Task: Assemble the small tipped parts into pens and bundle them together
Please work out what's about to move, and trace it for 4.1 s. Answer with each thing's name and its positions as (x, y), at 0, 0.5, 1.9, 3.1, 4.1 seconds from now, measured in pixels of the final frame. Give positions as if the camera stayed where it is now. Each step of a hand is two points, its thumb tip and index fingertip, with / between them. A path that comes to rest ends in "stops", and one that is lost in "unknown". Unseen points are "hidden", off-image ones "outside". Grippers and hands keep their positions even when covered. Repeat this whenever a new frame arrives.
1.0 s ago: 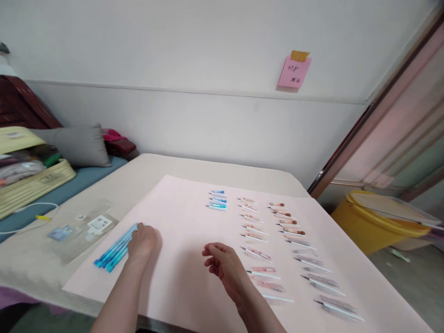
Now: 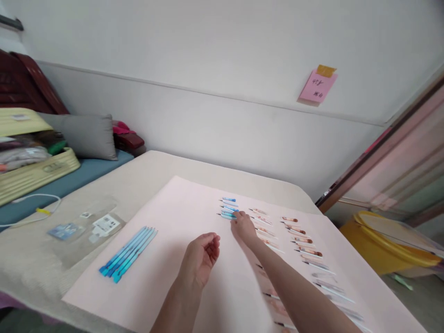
light blue pen barrel: hidden hidden (204, 249) (215, 255) (216, 254)
turquoise pen top with clip: (228, 216) (223, 229) (229, 264) hidden hidden
thin white pen refill: (226, 218) (221, 228) (224, 262) hidden hidden
left hand: (215, 235)/(214, 234) (213, 236)/(210, 235) (205, 242)/(204, 241) (212, 244)/(211, 244) (218, 246)/(216, 245)
right hand: (236, 221)/(234, 215) (231, 234)/(228, 232) (242, 274)/(237, 275) (228, 266)/(226, 272) (232, 266)/(231, 274)

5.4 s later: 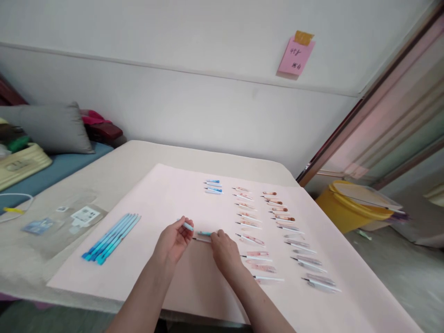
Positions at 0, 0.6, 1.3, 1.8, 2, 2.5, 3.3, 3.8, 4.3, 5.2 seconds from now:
light blue pen barrel: (187, 226) (177, 222) (180, 222) (182, 220) (194, 226) (198, 228) (176, 216) (170, 211) stops
thin white pen refill: (203, 240) (198, 231) (198, 234) (199, 232) (205, 236) hidden hidden hidden hidden hidden
left hand: (185, 218)/(184, 218) (175, 214)/(173, 215) (179, 215)/(179, 215) (183, 213)/(182, 213) (195, 217)/(194, 219) (200, 222)/(200, 225) (174, 211)/(174, 212) (166, 206)/(166, 207) stops
right hand: (218, 242)/(213, 242) (213, 240)/(210, 243) (211, 242)/(209, 245) (214, 242)/(208, 244) (212, 241)/(207, 243) (211, 239)/(210, 242) (214, 219)/(211, 217) (205, 194)/(205, 196) (203, 213)/(202, 216) (199, 234)/(194, 231)

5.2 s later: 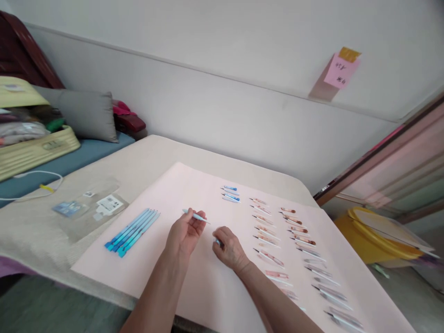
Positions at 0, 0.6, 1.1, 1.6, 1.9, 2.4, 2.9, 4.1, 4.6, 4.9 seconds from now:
light blue pen barrel: (196, 216) (195, 216) (195, 216) (195, 215) (195, 215) (207, 222) (213, 224) (232, 233) stops
turquoise pen top with clip: (218, 242) (220, 244) (218, 248) (217, 248) (219, 249) (240, 250) (234, 251) (248, 258) (242, 247) (243, 247)
left hand: (193, 210)/(193, 211) (192, 209)/(192, 211) (192, 209)/(192, 211) (192, 209)/(191, 211) (193, 209)/(192, 211) (205, 214)/(204, 216) (213, 216)/(213, 218) (233, 224)/(234, 228) (236, 227)/(234, 233) (237, 228)/(231, 224)
right hand: (218, 242)/(213, 238) (228, 246)/(221, 243) (225, 255)/(217, 254) (223, 253)/(211, 240) (221, 250)/(215, 235) (240, 250)/(236, 235) (237, 259)/(227, 252) (243, 252)/(238, 248) (238, 250)/(237, 256) (239, 250)/(239, 256)

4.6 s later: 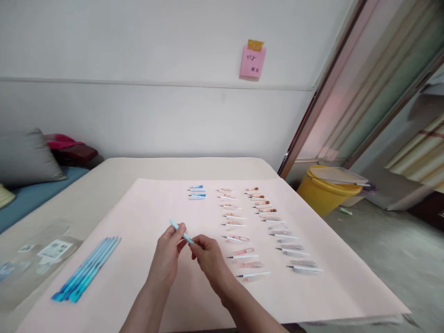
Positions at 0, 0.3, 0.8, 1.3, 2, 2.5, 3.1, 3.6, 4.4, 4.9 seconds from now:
left hand: (183, 226)/(185, 231) (184, 227)/(181, 224) (181, 225)/(180, 223) (184, 226)/(185, 225) (180, 226)/(180, 227) (179, 225)/(178, 224) (177, 225)/(176, 224) (175, 225)/(172, 224) stops
right hand: (192, 246)/(191, 252) (192, 246)/(193, 251) (192, 246)/(192, 253) (192, 244)/(190, 243) (191, 243)/(184, 233) (191, 243)/(185, 233) (191, 245)/(183, 235) stops

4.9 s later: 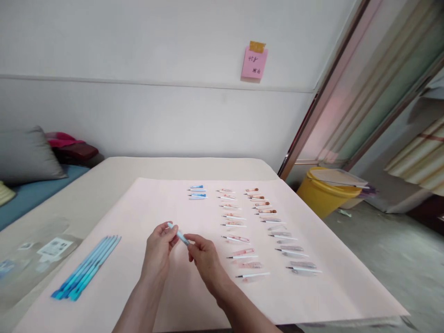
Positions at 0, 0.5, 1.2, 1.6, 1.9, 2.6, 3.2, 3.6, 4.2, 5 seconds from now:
left hand: (176, 225)/(172, 222) (177, 225)/(173, 222) (177, 225)/(173, 222) (175, 225)/(172, 221) (176, 226)/(171, 221) (176, 224)/(175, 226) (177, 224)/(177, 228) (179, 225)/(178, 226) (179, 225)/(181, 226) (179, 225)/(182, 229)
right hand: (189, 245)/(184, 237) (190, 246)/(184, 240) (190, 247)/(183, 240) (191, 248)/(183, 247) (190, 248)/(184, 244) (190, 248)/(187, 253) (189, 248)/(188, 249) (190, 248)/(187, 253) (188, 247)/(190, 250) (189, 244)/(184, 236)

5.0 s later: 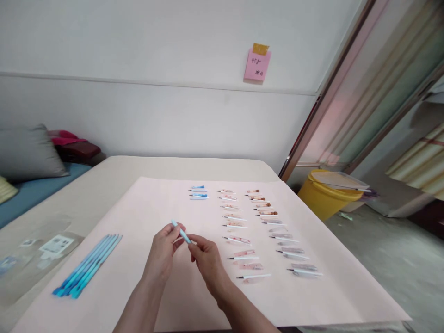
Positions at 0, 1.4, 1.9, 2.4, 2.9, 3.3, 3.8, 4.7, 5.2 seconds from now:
right hand: (191, 244)/(185, 236) (189, 244)/(183, 237) (190, 243)/(184, 236) (190, 244)/(184, 237) (190, 242)/(183, 237) (190, 244)/(183, 236) (190, 243)/(183, 236) (188, 245)/(180, 239) (185, 249)/(177, 250)

